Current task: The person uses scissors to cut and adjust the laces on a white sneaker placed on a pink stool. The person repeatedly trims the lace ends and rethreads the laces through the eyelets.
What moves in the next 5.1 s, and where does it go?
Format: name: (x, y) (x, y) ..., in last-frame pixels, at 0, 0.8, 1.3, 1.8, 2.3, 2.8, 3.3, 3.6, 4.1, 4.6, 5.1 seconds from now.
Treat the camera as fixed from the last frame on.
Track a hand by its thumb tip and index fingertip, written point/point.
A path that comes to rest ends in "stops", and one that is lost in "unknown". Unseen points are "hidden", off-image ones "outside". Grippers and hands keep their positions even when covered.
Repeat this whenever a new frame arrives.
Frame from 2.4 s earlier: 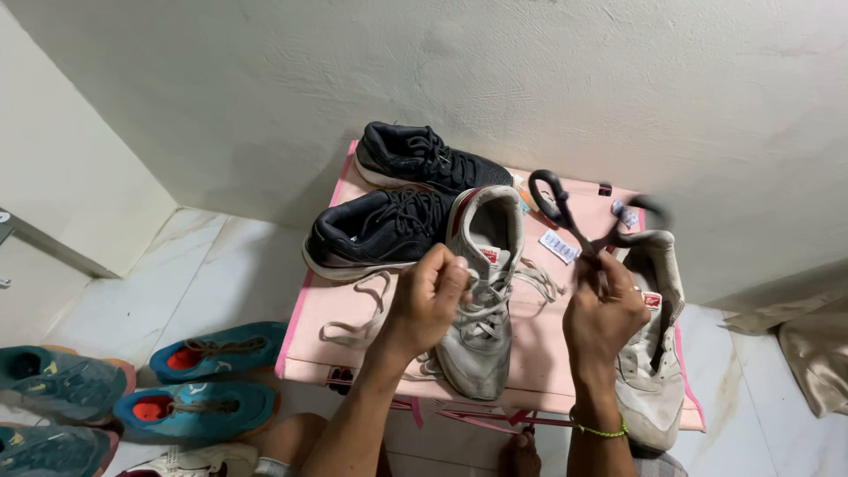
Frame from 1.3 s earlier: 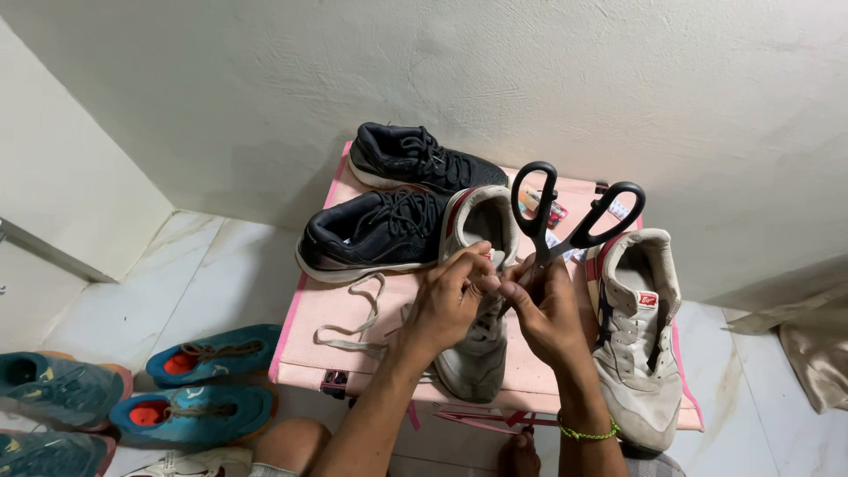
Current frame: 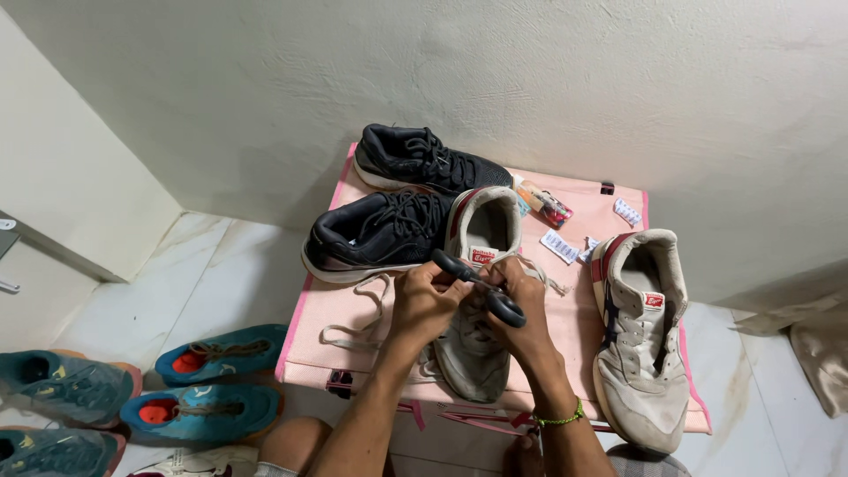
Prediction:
black-handled scissors: (482, 285) (592, 278) (595, 284) (577, 297) (591, 299) (575, 302) (585, 303) (578, 303) (584, 308) (575, 308) (577, 307)
right hand: (485, 286)/(495, 286) (510, 270)/(504, 270) (502, 270)/(515, 262) (498, 267)/(508, 261) (515, 265)/(523, 264) (497, 269)/(504, 265) (502, 272)/(510, 267) (492, 271)/(504, 269) (500, 273)/(511, 271) (487, 274)/(500, 271) (496, 274)/(509, 273)

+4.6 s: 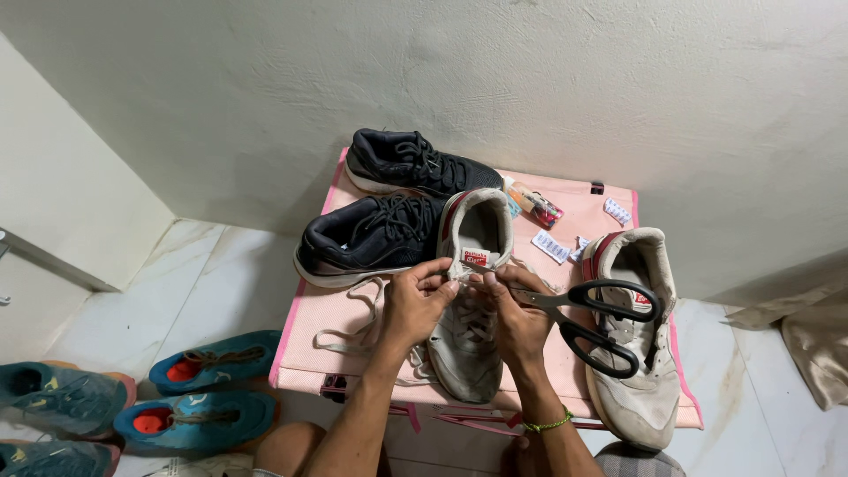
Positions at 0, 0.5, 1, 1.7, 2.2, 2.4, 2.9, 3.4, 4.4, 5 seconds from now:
black-handled scissors: (564, 307) (566, 306) (562, 301) (563, 296) (560, 297) (559, 298) (549, 299) (556, 308) (547, 308) (545, 306)
left hand: (457, 286)/(453, 262) (455, 285)/(451, 262) (457, 283)/(451, 262) (452, 283)/(447, 260) (453, 282)/(448, 260) (456, 283)/(449, 259) (447, 281)/(448, 261) (450, 279)/(448, 260) (441, 281)/(446, 259) (451, 277)/(444, 261)

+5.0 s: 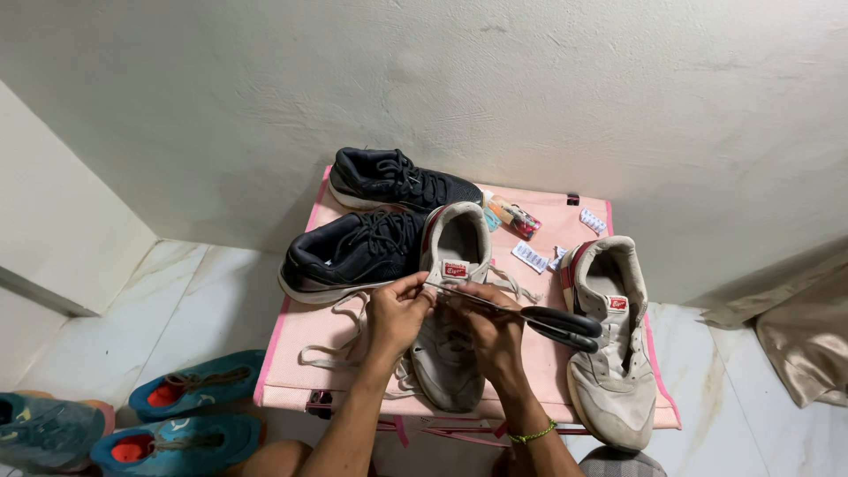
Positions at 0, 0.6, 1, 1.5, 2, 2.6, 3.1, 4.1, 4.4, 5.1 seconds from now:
black-handled scissors: (525, 315) (528, 309) (520, 310) (523, 306) (522, 304) (524, 307) (536, 308) (543, 300) (543, 300) (550, 300)
left hand: (436, 290)/(429, 275) (428, 293)/(432, 276) (436, 295)/(434, 276) (434, 293)/(430, 271) (434, 297)/(430, 272) (432, 298)/(431, 281) (441, 300)/(436, 276) (437, 291)/(438, 283) (435, 286)/(438, 283) (443, 294)/(440, 289)
right hand: (457, 300)/(461, 283) (457, 303)/(457, 290) (452, 298)/(446, 298) (454, 300)/(455, 290) (447, 301)/(454, 289) (450, 304)/(455, 298) (462, 301)/(464, 305) (469, 294)/(473, 294) (468, 298)/(473, 297) (476, 294)/(480, 290)

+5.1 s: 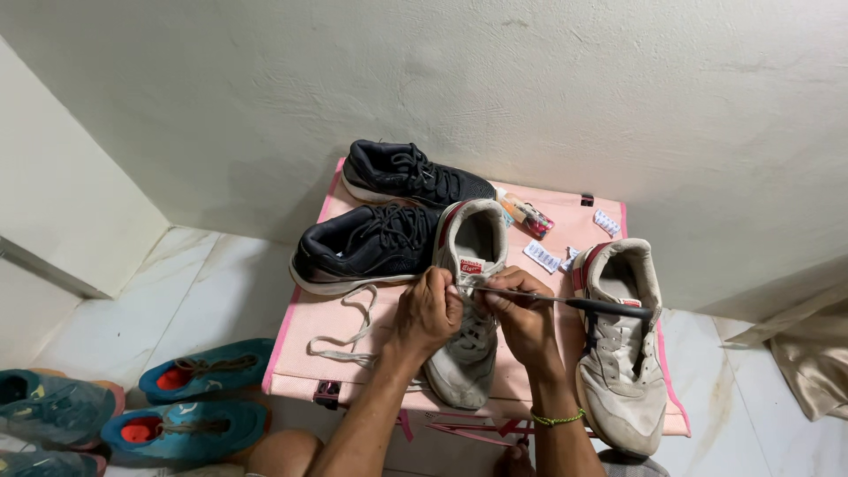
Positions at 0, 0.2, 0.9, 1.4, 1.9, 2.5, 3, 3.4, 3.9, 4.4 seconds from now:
black-handled scissors: (562, 301) (563, 293) (557, 308) (581, 298) (556, 303) (554, 306) (538, 324) (559, 308) (563, 314) (593, 305)
left hand: (453, 290)/(450, 285) (459, 290)/(454, 286) (468, 294)/(449, 281) (447, 288)/(445, 268) (452, 292)/(449, 268) (450, 290)/(450, 268) (443, 297)/(444, 271) (451, 289)/(448, 278) (453, 286)/(451, 283) (438, 290)/(435, 288)
right hand: (487, 292)/(491, 288) (500, 290)/(502, 282) (483, 300)/(487, 292) (502, 292)/(508, 287) (483, 297)/(488, 295) (482, 296)/(487, 294) (466, 298)/(472, 303) (485, 297)/(496, 297) (484, 300)/(495, 297) (516, 308)/(540, 307)

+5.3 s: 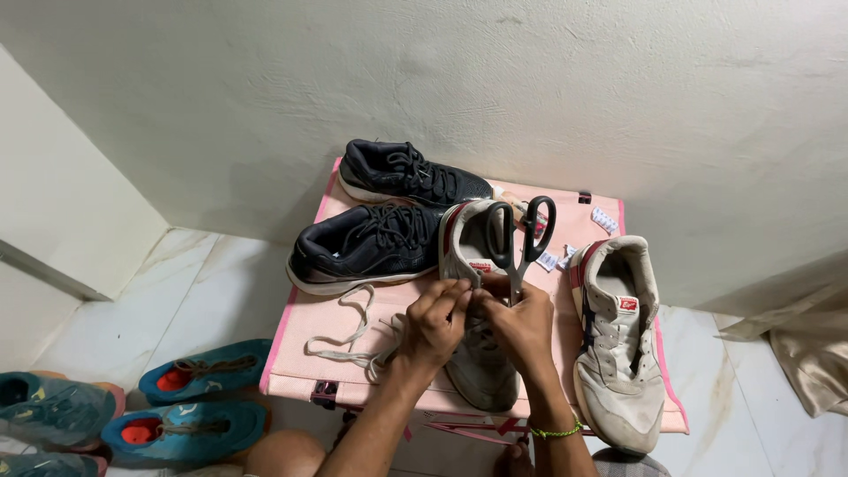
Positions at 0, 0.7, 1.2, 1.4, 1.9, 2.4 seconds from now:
black-handled scissors: (517, 262) (493, 258) (493, 259) (481, 255) (486, 257) (493, 258)
left hand: (466, 291)/(466, 279) (458, 290)/(453, 297) (456, 290)/(451, 287) (456, 289)/(456, 285) (463, 285)/(460, 288) (462, 287)/(456, 283)

